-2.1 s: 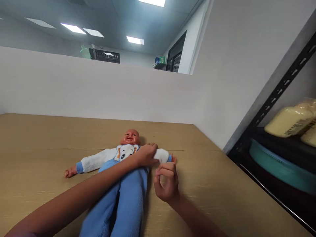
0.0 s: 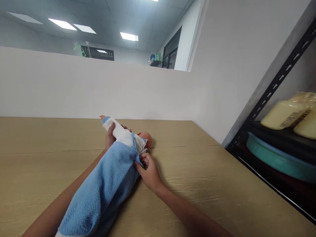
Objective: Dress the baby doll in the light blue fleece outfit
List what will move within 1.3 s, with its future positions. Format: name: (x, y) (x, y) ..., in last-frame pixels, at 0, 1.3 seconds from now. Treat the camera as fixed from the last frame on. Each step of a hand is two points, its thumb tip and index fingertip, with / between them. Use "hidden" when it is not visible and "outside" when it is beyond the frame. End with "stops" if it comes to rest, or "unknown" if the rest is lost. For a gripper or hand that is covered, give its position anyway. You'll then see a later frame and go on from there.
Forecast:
baby doll in blue and white fleece outfit: (118, 166) (131, 177)
left hand: (114, 123)/(122, 127) (151, 160)/(155, 133)
right hand: (133, 162)/(138, 161) (162, 143)/(152, 153)

